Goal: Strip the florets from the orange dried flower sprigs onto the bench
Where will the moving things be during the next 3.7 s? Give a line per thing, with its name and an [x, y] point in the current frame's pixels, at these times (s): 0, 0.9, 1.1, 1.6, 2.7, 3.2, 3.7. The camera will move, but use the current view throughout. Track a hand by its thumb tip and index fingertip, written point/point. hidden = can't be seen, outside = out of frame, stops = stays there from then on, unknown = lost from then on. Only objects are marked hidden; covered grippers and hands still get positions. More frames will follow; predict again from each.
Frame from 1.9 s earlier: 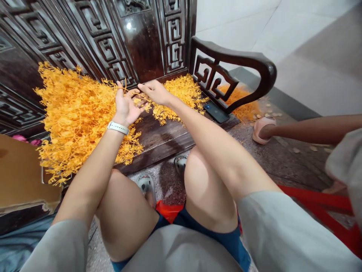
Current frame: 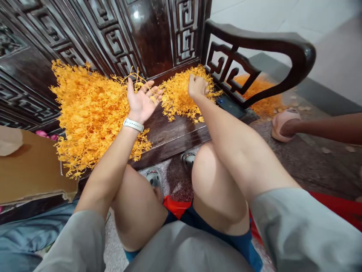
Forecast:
orange dried flower sprig: [136, 82] [145, 88] [148, 88] [139, 85] [132, 81] [135, 81] [136, 84]
left hand: [129, 72]/[148, 83] [143, 68]/[147, 94] [150, 79]/[149, 84] [148, 88]/[142, 76] [144, 88]/[143, 92] [146, 88]/[143, 92] [152, 84]/[146, 91]

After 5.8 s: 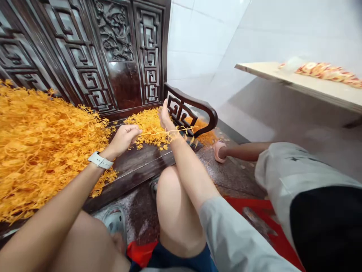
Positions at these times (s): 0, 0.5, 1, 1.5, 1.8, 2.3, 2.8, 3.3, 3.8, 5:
orange dried flower sprig: [165, 132] [178, 154] hidden hidden hidden hidden hidden hidden hidden hidden
orange dried flower sprig: hidden hidden hidden hidden [100, 135] [102, 137] [122, 143] [149, 144] [188, 137] [130, 116]
left hand: [143, 132]/[132, 139] [154, 129]/[154, 135] [117, 123]/[119, 123] [92, 131]/[92, 130] [88, 138]/[84, 124] [87, 141]/[75, 121] [85, 145]/[76, 123] [79, 143]/[48, 123] [88, 140]/[54, 119] [130, 115]/[129, 117]
right hand: [166, 96]/[152, 104] [185, 149]/[177, 157] [185, 167]/[186, 168] [104, 133]/[106, 120] [104, 134]/[108, 133] [108, 133]/[123, 135] [141, 135]/[151, 142] [172, 134]/[181, 144] [200, 118]/[204, 129] [140, 121]/[143, 122]

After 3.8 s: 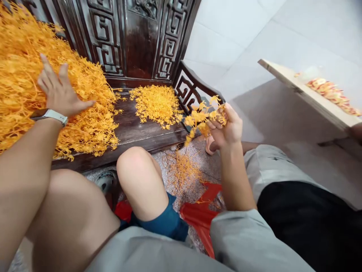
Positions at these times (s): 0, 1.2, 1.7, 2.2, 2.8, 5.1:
orange dried flower sprig: [204, 117] [146, 84] [153, 92] [145, 86] [144, 87] [124, 74]
left hand: [99, 99]/[64, 63] [145, 82]/[145, 84] [150, 92]/[150, 95] [142, 67]/[141, 79] [140, 83]/[133, 89] [129, 65]/[121, 77]
right hand: [223, 99]/[221, 113] [155, 92]/[157, 94] unknown

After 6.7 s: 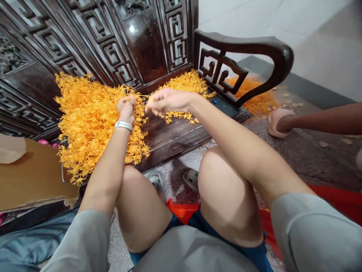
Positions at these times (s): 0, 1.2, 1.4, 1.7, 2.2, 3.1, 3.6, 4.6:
orange dried flower sprig: [133, 99] [140, 100] [142, 95] [146, 90] [145, 91] [133, 91] [135, 89] [133, 95]
left hand: [135, 91]/[131, 98] [146, 96]/[143, 95] [148, 93]/[147, 95] [146, 85]/[141, 91] [145, 87]/[142, 91] [134, 87]/[130, 91] [138, 87]/[134, 90] [129, 87]/[125, 93]
right hand: [140, 104]/[145, 105] [133, 169]/[155, 171] [148, 67]/[147, 73] [172, 82]/[172, 86] [159, 89]/[164, 88] [147, 93]/[157, 98] [147, 100]/[156, 100] [144, 76]/[141, 81]

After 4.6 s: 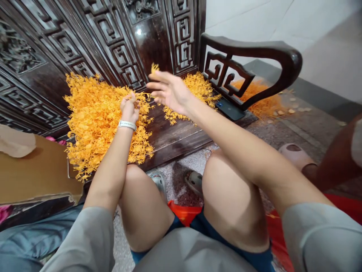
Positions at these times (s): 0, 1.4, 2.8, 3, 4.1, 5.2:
orange dried flower sprig: [137, 97] [141, 101] [158, 111] [159, 102] hidden [157, 100]
left hand: [134, 88]/[130, 94] [140, 91]/[137, 96] [166, 108]/[163, 109] [166, 104]/[160, 109] unknown
right hand: [150, 78]/[148, 83] [144, 65]/[145, 88] [155, 59]/[151, 81] [160, 90]/[161, 95] [131, 81]/[141, 105] [162, 111]/[173, 108]

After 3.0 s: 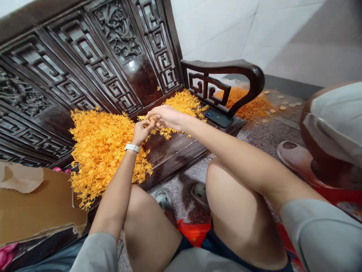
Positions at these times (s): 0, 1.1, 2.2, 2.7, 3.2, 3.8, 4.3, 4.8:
orange dried flower sprig: [150, 123] hidden [147, 123] [150, 125] [140, 124] [143, 112] [154, 126] [142, 125]
right hand: [147, 115]/[148, 119] [117, 117]/[129, 132] [152, 131]/[161, 128] [148, 142]/[159, 134] [141, 108]/[145, 114] [148, 110]/[155, 108] [153, 117]/[153, 112] [135, 115]/[140, 113]

